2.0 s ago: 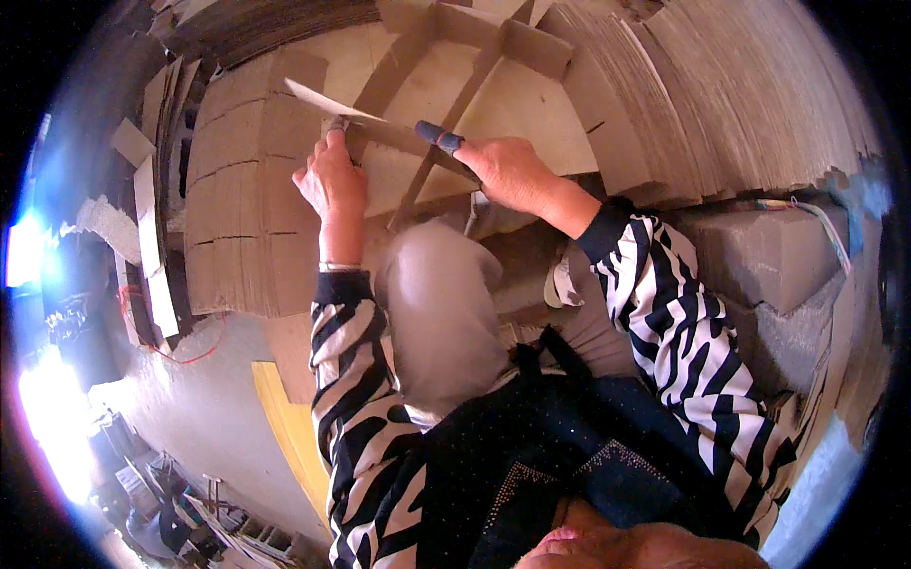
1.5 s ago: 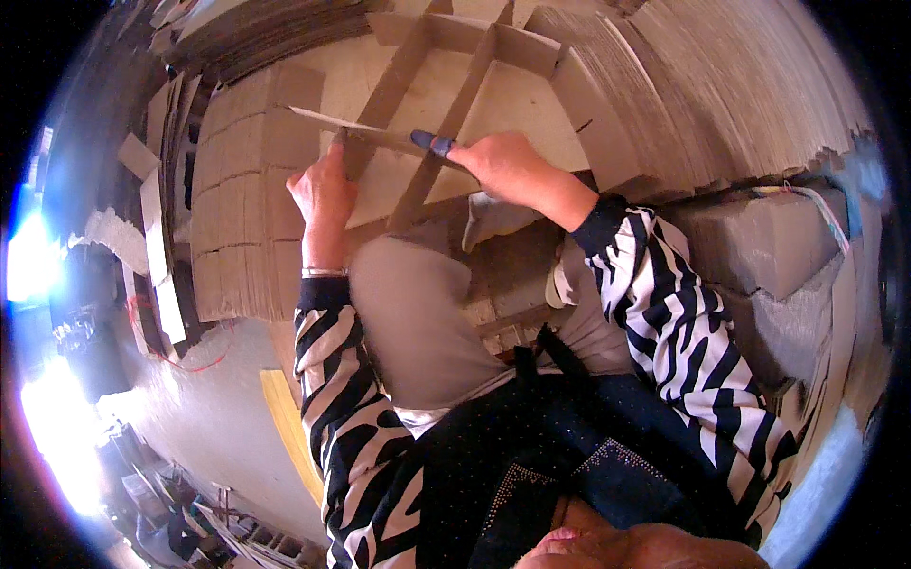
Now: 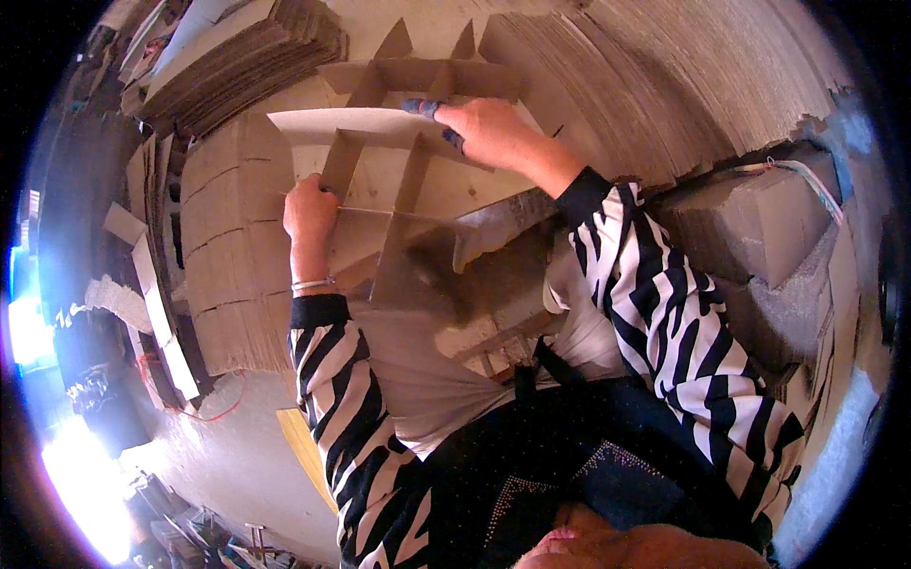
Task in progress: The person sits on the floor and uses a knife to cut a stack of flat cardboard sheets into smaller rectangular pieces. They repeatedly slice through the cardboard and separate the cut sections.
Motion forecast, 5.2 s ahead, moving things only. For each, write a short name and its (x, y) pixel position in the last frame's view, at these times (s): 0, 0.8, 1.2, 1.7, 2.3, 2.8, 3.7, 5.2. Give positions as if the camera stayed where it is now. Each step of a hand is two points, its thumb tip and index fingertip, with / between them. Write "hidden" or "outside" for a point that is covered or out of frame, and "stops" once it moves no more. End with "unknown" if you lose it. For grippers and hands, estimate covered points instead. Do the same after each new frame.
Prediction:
cardboard divider grid: (384, 164) (404, 161) (430, 151) (150, 219) (157, 248) (152, 273) stops
short slotted cardboard strip: (373, 225) (388, 231) (418, 228) hidden hidden hidden hidden hidden
short slotted cardboard strip: (373, 125) (405, 134) (434, 135) hidden hidden hidden hidden hidden
short slotted cardboard strip: hidden hidden hidden (547, 97) (587, 77) (447, 99) (365, 111) (391, 135)
long slotted cardboard strip: hidden hidden hidden hidden hidden (294, 217) (394, 199) (417, 190)
left hand: (317, 200)/(315, 192) (335, 184)/(328, 175) (398, 184)/(380, 172) (191, 265)/(180, 245) (175, 277)/(170, 265) (270, 196)/(255, 192) (384, 169)/(392, 162) (329, 172)/(329, 158)
right hand: (453, 134)/(426, 118) (483, 149)/(460, 133) (496, 129)/(492, 119) (591, 143)/(597, 102) (633, 129)/(641, 107) (526, 124)/(509, 106) (455, 147)/(439, 137) (468, 151)/(443, 140)

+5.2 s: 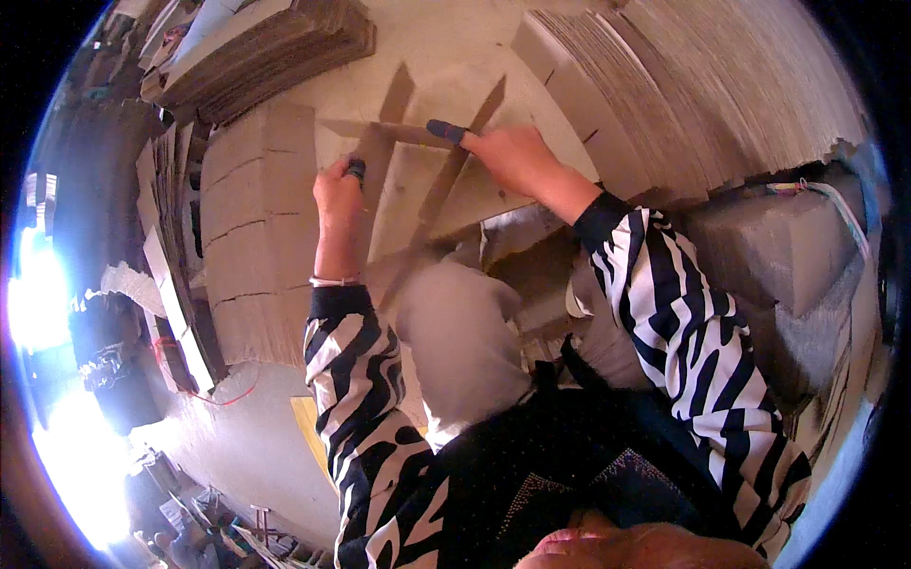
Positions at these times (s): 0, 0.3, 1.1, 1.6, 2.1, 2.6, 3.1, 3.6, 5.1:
short slotted cardboard strip: (413, 135) (418, 113) (445, 83) (470, 57) (470, 57) (470, 57) (457, 54) (450, 72) (426, 80)
long slotted cardboard strip: (438, 192) (439, 183) (425, 163) (425, 163) (454, 155) (474, 149) (435, 144) (425, 189) (415, 181)
long slotted cardboard strip: (370, 178) (376, 173) (389, 156) (366, 189) (371, 156) (371, 156) (372, 123) (353, 161) (359, 213)
short slotted cardboard strip: hidden hidden (413, 64) (406, 154) (384, 168) (419, 173) (398, 176) (390, 220) hidden
short slotted cardboard strip: hidden hidden hidden hidden hidden hidden (573, 46) (399, 105) hidden
left hand: (350, 170)/(350, 155) (364, 204)/(341, 175) (372, 219)/(359, 203) (349, 213)/(345, 205) (422, 238)/(422, 219) (416, 200)/(407, 183) (355, 153)/(347, 144) (342, 181)/(337, 175) (383, 192)/(374, 153)
right hand: (491, 155)/(466, 142) (476, 135)/(461, 118) (505, 111)/(508, 83) (482, 162)/(458, 137) (483, 199)/(438, 175) (509, 207)/(471, 177) (616, 124)/(609, 99) (478, 125)/(464, 102) (533, 105)/(540, 82)

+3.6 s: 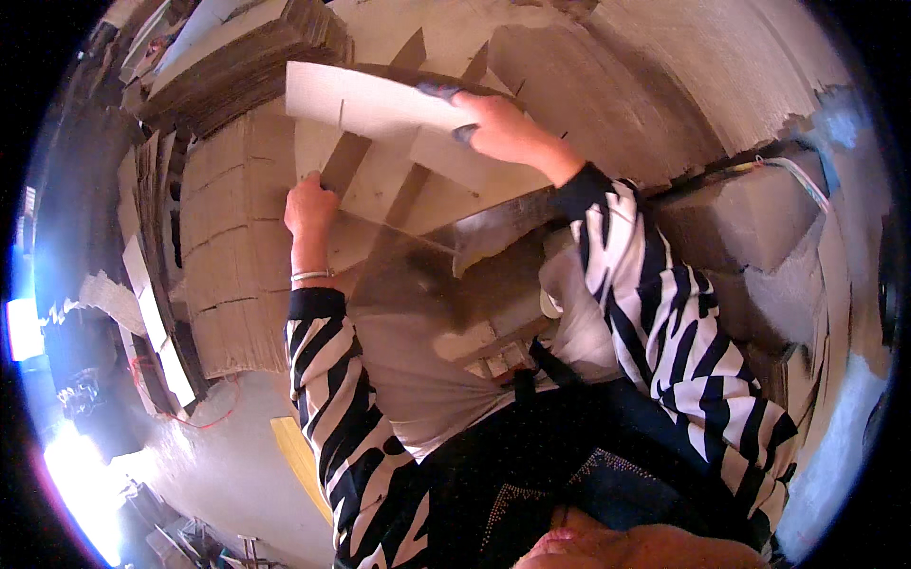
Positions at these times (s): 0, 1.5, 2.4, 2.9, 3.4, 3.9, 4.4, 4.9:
short slotted cardboard strip: (434, 81) (416, 86) hidden hidden hidden hidden hidden hidden
long slotted cardboard strip: (339, 168) (372, 205) (143, 262) (148, 279) stops
short slotted cardboard strip: hidden (528, 98) (567, 70) (445, 110) (359, 108) (362, 132) (369, 130) (387, 119)
long slotted cardboard strip: hidden hidden (301, 226) (283, 203) (376, 209) (397, 207) (412, 197) (408, 204)
left hand: (324, 191)/(319, 185) (370, 199)/(360, 160) (168, 278)/(149, 253) (279, 193)/(264, 179) (366, 185)/(374, 177) (383, 194)/(392, 190) (392, 189)/(399, 183) (384, 180)/(375, 172)
right hand: (465, 131)/(451, 108) (516, 112)/(521, 90) (630, 124)/(633, 111) (526, 135)/(512, 121) (457, 151)/(440, 140) (453, 157)/(427, 146) (472, 159)/(450, 148) (463, 152)/(447, 137)

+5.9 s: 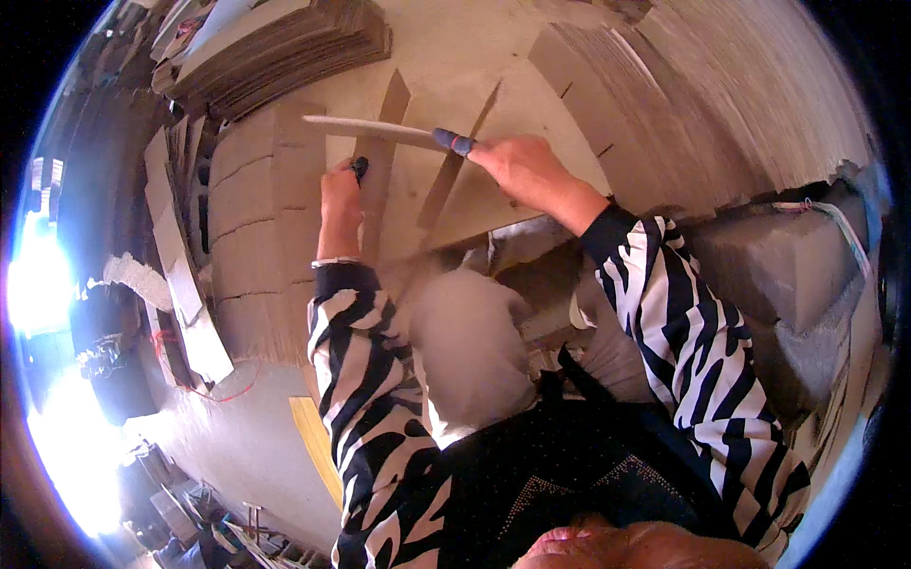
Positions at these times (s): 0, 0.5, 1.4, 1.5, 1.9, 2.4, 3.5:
short slotted cardboard strip: (403, 135) (488, 57) stops
long slotted cardboard strip: (373, 178) (397, 179) (395, 170) (401, 162) (388, 202) (365, 174) (393, 155)
short slotted cardboard strip: hidden (579, 91) (444, 94) (454, 80) (390, 161) (384, 170) (415, 178)
short slotted cardboard strip: hidden hidden (446, 37) (462, 21) (447, 88) stops
left hand: (358, 164)/(367, 160) (351, 228)/(332, 198) (373, 229)/(363, 210) (378, 230)/(366, 212) (379, 229)/(376, 218) (376, 214)/(368, 190) (362, 207)/(362, 182)
right hand: (492, 165)/(480, 159) (577, 124)/(569, 90) (522, 83)/(517, 50) (536, 70)/(528, 33) (475, 172)/(463, 144) (477, 202)/(457, 189) (506, 214)/(474, 198)

